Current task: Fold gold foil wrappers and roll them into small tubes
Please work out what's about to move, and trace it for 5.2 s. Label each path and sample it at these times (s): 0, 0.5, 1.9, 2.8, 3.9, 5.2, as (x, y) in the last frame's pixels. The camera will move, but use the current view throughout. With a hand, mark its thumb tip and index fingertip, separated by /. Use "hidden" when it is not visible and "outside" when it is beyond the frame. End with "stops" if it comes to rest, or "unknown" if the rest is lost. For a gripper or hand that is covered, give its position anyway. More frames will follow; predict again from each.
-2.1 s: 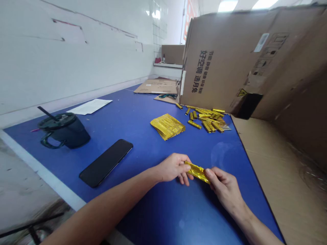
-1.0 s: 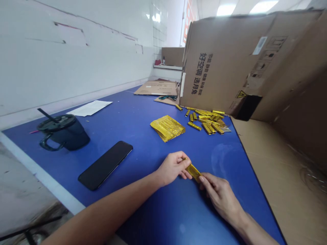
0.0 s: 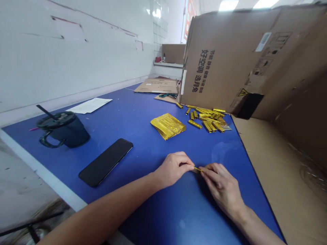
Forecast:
gold foil wrapper: (197, 169) (193, 173) (193, 173) hidden (194, 167) (186, 163)
left hand: (193, 165)/(195, 168) (187, 172)/(185, 176) (189, 174)/(187, 175) (190, 176)/(192, 164) (199, 209)/(195, 175) (205, 210)/(201, 168)
right hand: (203, 175)/(197, 171) (198, 178)/(196, 181) (196, 178)/(192, 176) (187, 193)/(188, 172) (196, 182)/(195, 164) (189, 185)/(195, 164)

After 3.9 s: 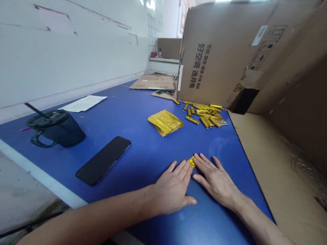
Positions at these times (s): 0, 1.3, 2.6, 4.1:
gold foil wrapper: (192, 162) (184, 159) (188, 161) (190, 160)
left hand: (197, 202)/(193, 170) (203, 202)/(199, 163) (186, 187)/(187, 162) (182, 154)/(183, 159)
right hand: (194, 177)/(193, 159) (188, 180)/(193, 159) (195, 171)/(191, 159) (200, 171)/(197, 165)

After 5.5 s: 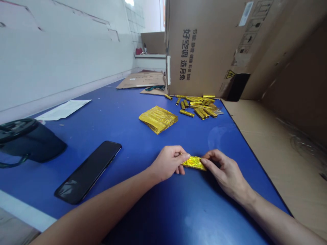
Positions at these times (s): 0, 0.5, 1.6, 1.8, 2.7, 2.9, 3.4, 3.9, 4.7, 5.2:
left hand: (190, 156)/(188, 160) (189, 154)/(187, 162) (193, 160)/(192, 161) (188, 155)/(189, 160) (185, 159)/(190, 157) (184, 159)/(186, 152) (184, 163)/(184, 165) (184, 161)/(185, 164) (183, 159)/(182, 161) (184, 157)/(182, 157)
right hand: (203, 160)/(203, 162) (201, 163)/(202, 175) (201, 163)/(204, 176) (201, 163)/(203, 175) (207, 161)/(206, 159) (206, 161)/(202, 161) (205, 166)/(201, 169) (205, 163)/(203, 168) (205, 163)/(203, 166) (198, 175)/(201, 175)

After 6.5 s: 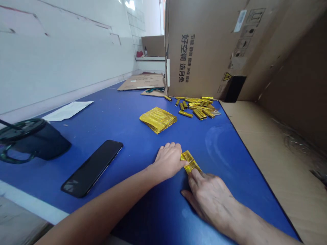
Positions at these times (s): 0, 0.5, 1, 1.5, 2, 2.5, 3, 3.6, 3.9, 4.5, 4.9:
gold foil wrapper: (190, 163) (188, 164) (186, 149) (193, 153) stops
left hand: (186, 161)/(180, 154) (182, 157)/(181, 155) (181, 145)/(175, 147) (185, 149)/(180, 151) (184, 144)/(180, 152) (184, 148)/(182, 151) (183, 147)/(181, 152) (193, 159)/(190, 158) (188, 152)/(187, 158) (187, 149)/(185, 154) (185, 147)/(183, 152)
right hand: (186, 190)/(189, 187) (186, 189)/(189, 186) (195, 163)/(201, 174) (194, 160)/(197, 174) (195, 161)/(196, 174) (198, 158)/(193, 172) (191, 166)/(192, 176) (192, 167)/(192, 176) (192, 165)/(193, 176) stops

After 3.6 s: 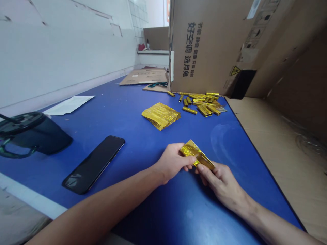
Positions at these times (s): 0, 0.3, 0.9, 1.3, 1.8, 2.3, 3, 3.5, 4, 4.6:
gold foil wrapper: (197, 155) (197, 155) (198, 154) (198, 153) (197, 151) (197, 153) (196, 154) (182, 181) (188, 181) (196, 165)
left hand: (199, 158)/(196, 157) (194, 150)/(193, 156) (193, 147)/(191, 152) (191, 145)/(188, 150) (189, 143)/(187, 147) (189, 144)/(187, 149) (187, 146)/(188, 149) (187, 163)/(198, 150) (195, 168)/(204, 157) (191, 157)/(195, 152)
right hand: (198, 166)/(198, 176) (198, 165)/(198, 175) (199, 164)/(197, 174) (199, 162)/(197, 174) (201, 162)/(197, 175) (198, 165)/(197, 178) (198, 165)/(197, 172) (198, 171)/(189, 169) (201, 165)/(195, 163) (207, 155)/(204, 160)

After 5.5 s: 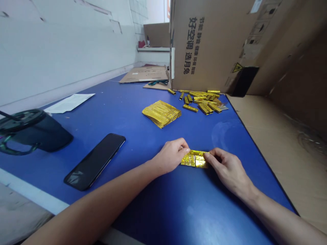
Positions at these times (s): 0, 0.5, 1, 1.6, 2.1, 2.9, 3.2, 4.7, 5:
left hand: (188, 150)/(188, 152) (189, 152)/(186, 149) (186, 154)/(187, 156) (186, 154)/(189, 157) (193, 163)/(190, 157) (190, 161)/(188, 160) (191, 162)/(189, 159) (187, 154)/(189, 151) (188, 154)/(187, 156)
right hand: (206, 154)/(209, 164) (205, 155)/(208, 158) (203, 158)/(201, 160) (201, 161)/(196, 160) (196, 164)/(196, 160) (200, 167)/(197, 164) (202, 159)/(198, 162) (200, 157)/(197, 149) (201, 157)/(195, 151)

